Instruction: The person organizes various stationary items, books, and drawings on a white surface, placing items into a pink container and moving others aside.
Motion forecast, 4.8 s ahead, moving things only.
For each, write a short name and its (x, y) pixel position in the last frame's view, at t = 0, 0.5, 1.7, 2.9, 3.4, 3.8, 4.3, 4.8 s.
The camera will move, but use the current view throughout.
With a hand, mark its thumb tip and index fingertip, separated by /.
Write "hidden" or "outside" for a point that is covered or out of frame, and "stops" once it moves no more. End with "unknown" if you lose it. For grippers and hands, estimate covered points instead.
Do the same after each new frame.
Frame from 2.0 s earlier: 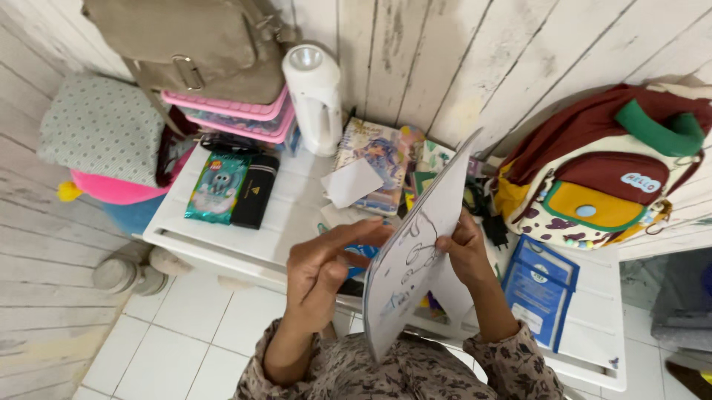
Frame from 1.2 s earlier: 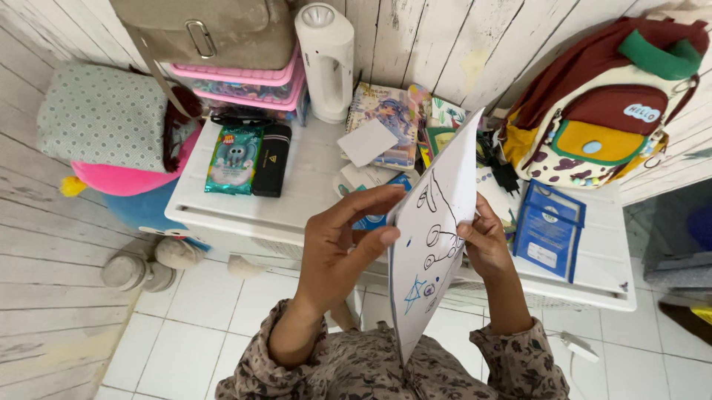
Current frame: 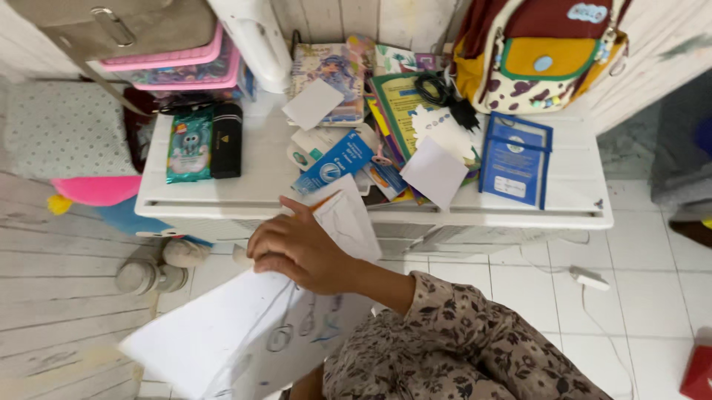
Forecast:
blue and orange drawing book: (267, 311) (327, 245) (282, 238) (212, 176) (287, 188) (296, 193) (314, 196) (301, 182)
Dream Girl spiral notebook: (327, 82) (327, 82) (327, 82) (327, 82) (322, 72) (343, 58) (309, 106) (285, 192)
small white card: (313, 103) (313, 103) (313, 103) (313, 103) (311, 93) (306, 30) (251, 7) (251, 7)
left hand: (313, 266)/(283, 228) (265, 291)/(277, 269) (245, 322)/(218, 270) (206, 222)/(199, 202) (246, 207)/(255, 196) (254, 212)/(269, 200) (260, 193)/(286, 187) (268, 210)/(276, 199)
right hand: (260, 269)/(265, 266) (267, 206)/(250, 211) (326, 257)/(314, 244) (364, 112)/(354, 82) (352, 123)/(328, 108) (370, 53)/(361, 39) (358, 115)/(347, 110) (340, 144)/(335, 141)

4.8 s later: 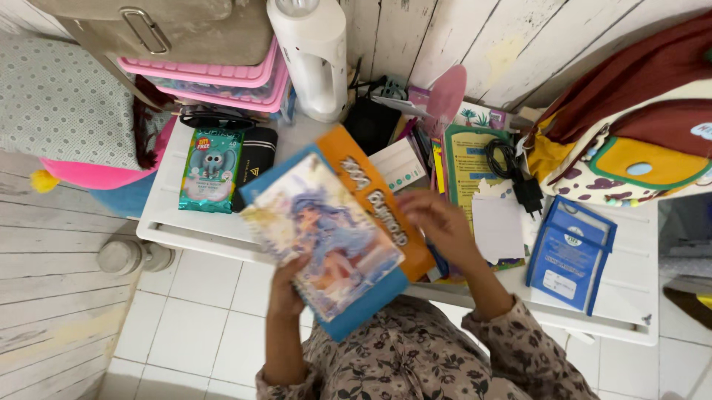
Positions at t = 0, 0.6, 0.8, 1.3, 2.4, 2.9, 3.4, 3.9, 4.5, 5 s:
blue and orange drawing book: (343, 228) (276, 229) (275, 230) (276, 222) (281, 245) (274, 235) (306, 229) (274, 220) (270, 217) (286, 209)
Dream Girl spiral notebook: (323, 237) (253, 244) (254, 241) (249, 241) (260, 260) (251, 257) (285, 241) (251, 238) (244, 237) (270, 223)
white and teal product box: (398, 167) (361, 163) (406, 148) (512, 196) stops
pink round hand fan: (446, 97) (446, 97) (446, 97) (446, 93) (426, 90) stops
small blue packet with round logo: (438, 248) (438, 248) (438, 248) (438, 248) (474, 191) (471, 181) stops
magenta plastic spoon: hidden hidden (394, 170) (394, 170) (394, 170) (384, 170) (497, 170) (486, 163) stops
yellow Beauty notebook: hidden (389, 213) (389, 213) (389, 213) (389, 213) (389, 213) (389, 213) (380, 220) (409, 182) (510, 106)
white paper receipt: hidden (419, 227) (419, 227) (419, 227) (419, 227) (419, 227) (419, 227) (419, 227) (438, 221) (423, 206)
clear phone case: hidden hidden hidden hidden (390, 243) (390, 243) (390, 243) (390, 243) (399, 224) (422, 248)
left hand: (302, 260)/(310, 240) (230, 268)/(239, 244) (232, 265)/(238, 239) (227, 267)/(233, 238) (238, 287)/(240, 258) (226, 278)/(243, 258) (258, 258)/(268, 241) (227, 257)/(234, 232) (217, 254)/(226, 226) (245, 241)/(255, 222)
right hand: (412, 218)/(406, 213) (387, 190)/(382, 134) (429, 192)/(455, 144) (395, 235)/(425, 186) (412, 234)/(422, 217) (383, 181)/(391, 173) (481, 186)/(497, 167) (376, 234)/(364, 187) (420, 179)/(418, 162) (542, 129)/(562, 113)

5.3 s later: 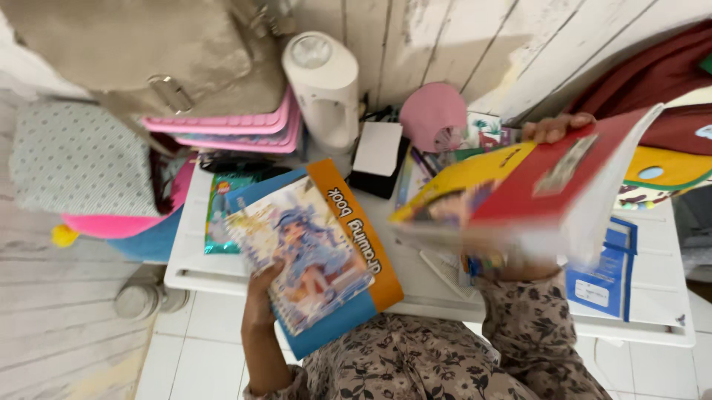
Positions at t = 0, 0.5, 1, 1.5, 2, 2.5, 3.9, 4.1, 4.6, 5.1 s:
blue and orange drawing book: (314, 256) (295, 242) (299, 232) (299, 232) (299, 232) (299, 232) (298, 232) (306, 235) (292, 249) (300, 236)
Dream Girl spiral notebook: (300, 253) (282, 255) (176, 257) (292, 256) (337, 256) (359, 274) (316, 263) (320, 267) (317, 278) (328, 275)
yellow Beauty notebook: (517, 189) (310, 264) (305, 269) (304, 274) (313, 262) (350, 255) (300, 251) (305, 255) (296, 266) (312, 257)
left hand: (278, 267)/(285, 250) (263, 258)/(248, 241) (143, 295)/(111, 285) (262, 252)/(249, 223) (303, 241)/(258, 212) (328, 296)/(321, 258) (301, 264)/(250, 248) (300, 269)/(254, 253) (308, 304)/(282, 297) (307, 285)/(287, 270)
right hand: (578, 135)/(582, 124) (290, 306)/(308, 285) (273, 331)/(289, 310) (361, 257)/(364, 218) (365, 263)/(389, 221) (391, 282)/(402, 248) (339, 247)/(359, 205) (338, 242)/(364, 196) (313, 239)/(312, 200) (347, 234)/(358, 194)

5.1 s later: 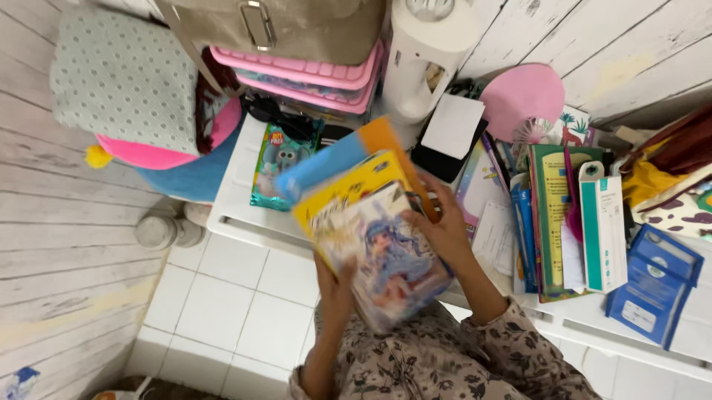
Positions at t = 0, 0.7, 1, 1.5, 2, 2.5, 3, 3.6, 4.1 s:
blue and orange drawing book: (363, 211) (409, 213) stops
white and teal product box: (603, 229) (603, 229) (603, 229) (603, 229) (607, 223) (613, 230) (640, 264) (656, 264) (656, 264)
small blue packet with round logo: (524, 239) (524, 239) (524, 239) (524, 239) (524, 228) (538, 234) (555, 283) hidden hidden
yellow Beauty notebook: (373, 236) (396, 231) stops
stack of books with green cover: (563, 222) (563, 222) (575, 206) (566, 209) (565, 210) (573, 213) (573, 229) hidden hidden
left hand: (351, 260)/(330, 239) (339, 237)/(304, 204) (398, 231)/(394, 202) (549, 255)/(538, 217) (472, 200)/(448, 172) (471, 197)/(452, 184) (484, 241)/(477, 233) (492, 240)/(477, 235) (497, 239)/(480, 237)
right hand: (403, 216)/(421, 176) (527, 218)/(550, 201) (556, 243)/(585, 228) (548, 250)/(578, 220) (531, 243)/(559, 212) (543, 243)/(577, 199) (571, 259)/(598, 216) (508, 197)/(528, 173) (505, 189)/(515, 167)

